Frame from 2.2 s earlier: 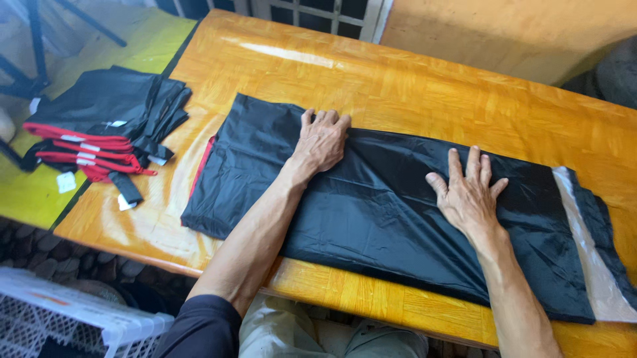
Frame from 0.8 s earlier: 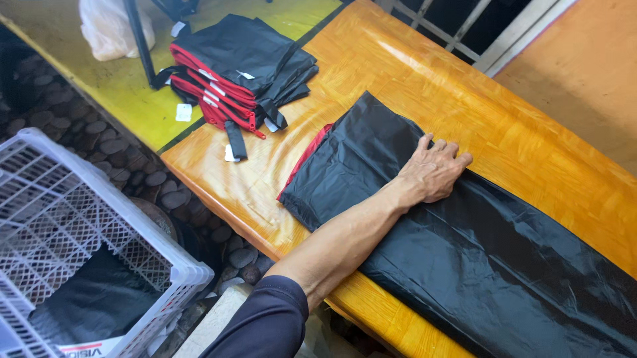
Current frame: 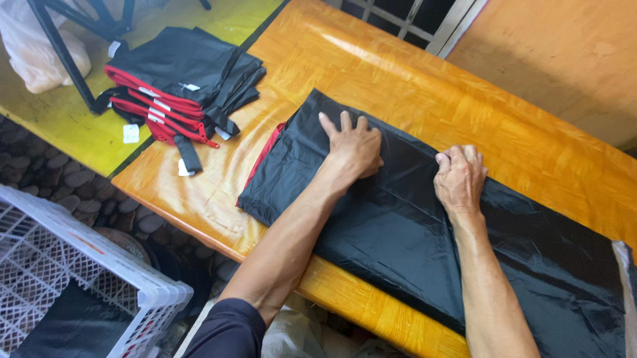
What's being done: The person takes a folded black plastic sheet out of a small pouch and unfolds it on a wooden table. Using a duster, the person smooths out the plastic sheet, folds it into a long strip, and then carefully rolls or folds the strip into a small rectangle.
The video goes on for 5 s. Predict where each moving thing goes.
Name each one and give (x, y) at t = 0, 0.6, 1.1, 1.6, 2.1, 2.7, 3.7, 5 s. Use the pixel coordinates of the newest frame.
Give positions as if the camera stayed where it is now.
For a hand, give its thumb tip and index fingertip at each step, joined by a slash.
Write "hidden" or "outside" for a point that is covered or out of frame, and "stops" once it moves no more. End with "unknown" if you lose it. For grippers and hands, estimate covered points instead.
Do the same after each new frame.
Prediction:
black plastic sheet folded into a long strip: (430, 239) (429, 245) (427, 245) (448, 236) (435, 233) (436, 233) (443, 233) (446, 240)
left hand: (380, 164)/(376, 137) (404, 191)/(398, 153) (403, 197)/(399, 155) (407, 197)/(403, 154) (427, 217)/(426, 171) (449, 247)/(442, 188) (442, 248)/(443, 190) (443, 248)/(440, 189)
right hand: (440, 156)/(446, 158) (433, 153)/(443, 154) (400, 167)/(412, 153) (440, 184)/(460, 172) (477, 199)/(502, 189) (546, 218)/(577, 218) (498, 306)/(519, 254) (455, 189)/(470, 171)

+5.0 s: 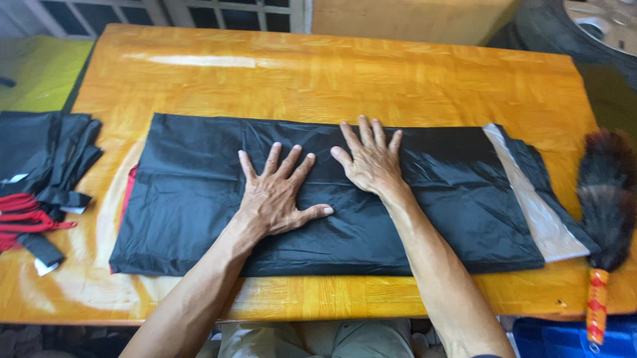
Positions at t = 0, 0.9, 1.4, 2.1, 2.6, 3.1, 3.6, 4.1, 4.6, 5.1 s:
black plastic sheet folded into a long strip: (343, 199) (342, 207) (343, 203) (339, 207) (335, 212) (340, 213) (334, 208) (339, 202) (337, 206) (348, 209)
left hand: (332, 212)/(313, 157) (278, 146)/(234, 120) (217, 121)/(164, 114) (259, 233)/(223, 195) (106, 257)/(112, 248) (132, 258)/(129, 263) (129, 262)/(116, 263) (187, 243)/(169, 220) (227, 259)/(195, 224) (309, 181)/(290, 139)

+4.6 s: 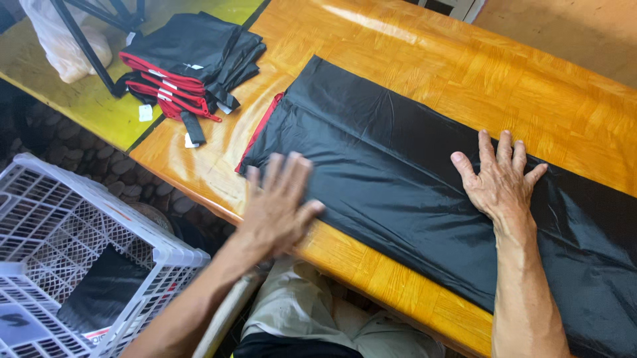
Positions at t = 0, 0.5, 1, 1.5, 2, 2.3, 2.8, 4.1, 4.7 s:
black plastic sheet folded into a long strip: (443, 207) (445, 216) (449, 210) (447, 204) (441, 196) (433, 197) (437, 194) (443, 197) (452, 208)
left hand: (323, 203)/(308, 161) (434, 169)/(433, 121) (449, 161)/(441, 118) (452, 163)/(446, 121) (454, 163)/(447, 119) (454, 161)/(447, 117) (453, 163)/(445, 118) (446, 161)/(443, 119) (441, 143)/(430, 110)
right hand: (455, 155)/(483, 132) (457, 155)/(486, 132) (467, 148)/(495, 128) (338, 241)/(369, 184) (494, 308)/(535, 260) (597, 338)/outside (356, 295)/(385, 249) (430, 189)/(462, 151) (459, 141)/(486, 125)

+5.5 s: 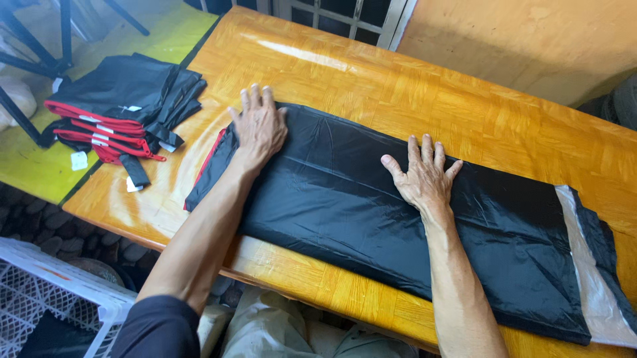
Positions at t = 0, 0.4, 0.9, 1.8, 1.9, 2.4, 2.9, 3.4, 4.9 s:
left hand: (284, 112)/(267, 91) (262, 78)/(249, 88) (290, 126)/(284, 127) (280, 117)/(277, 133) (280, 117)/(270, 123) (277, 104)/(266, 98) (275, 102)/(273, 104) (257, 103)/(243, 86) (228, 131)/(222, 125)

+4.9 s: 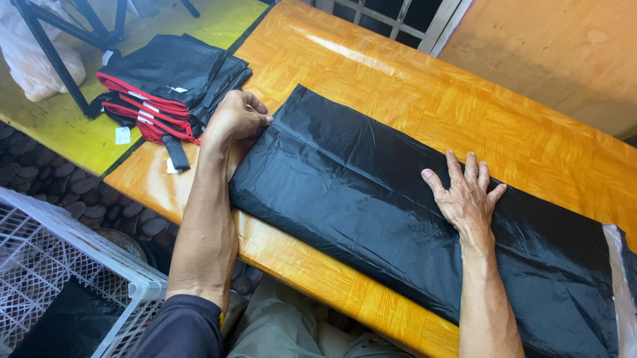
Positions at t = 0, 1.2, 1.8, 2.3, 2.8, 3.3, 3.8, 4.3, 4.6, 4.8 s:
black plastic sheet folded into a long strip: (423, 229) (421, 227) (431, 229) (426, 233) (415, 227) (406, 224) (409, 225) (418, 223) stops
left hand: (272, 122)/(266, 115) (228, 176)/(231, 166) (233, 184)/(222, 169) (437, 183)/(448, 167) (467, 188)/(464, 165) stops
right hand: (427, 168)/(449, 153) (427, 167)/(450, 153) (430, 169)/(451, 154) (437, 181)/(451, 155) (483, 184)/(495, 167) (614, 227)/(620, 223) (619, 226)/(623, 224) (606, 209)/(630, 210) (560, 236)/(579, 228) (586, 244)/(601, 241)

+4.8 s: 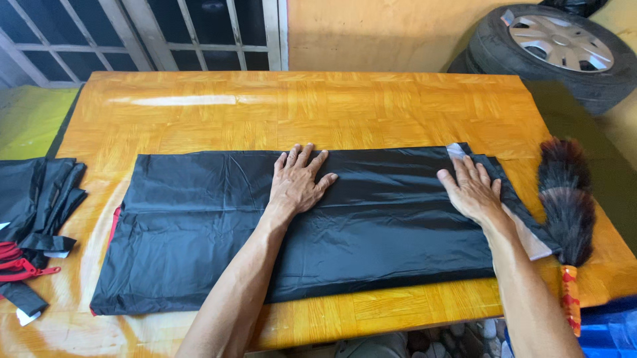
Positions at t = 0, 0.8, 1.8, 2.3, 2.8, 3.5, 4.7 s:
black plastic sheet folded into a long strip: (323, 224) (313, 226) (310, 226) (316, 225) (317, 223) (328, 225) (327, 225)
feather duster with orange handle: (568, 228) (568, 228) (580, 238) (600, 226) (600, 226) hidden hidden
left hand: (335, 177)/(327, 154) (338, 179)/(328, 156) (336, 179)/(327, 155) (337, 180)/(327, 157) (336, 179)/(328, 157) (299, 146)/(296, 136) (338, 280)/(315, 227)
right hand: (440, 171)/(453, 161) (525, 221)/(536, 208) (571, 264)/(591, 258) (503, 209)/(513, 193) (390, 211)/(412, 189) (315, 164)/(319, 152) (309, 168)/(307, 157)

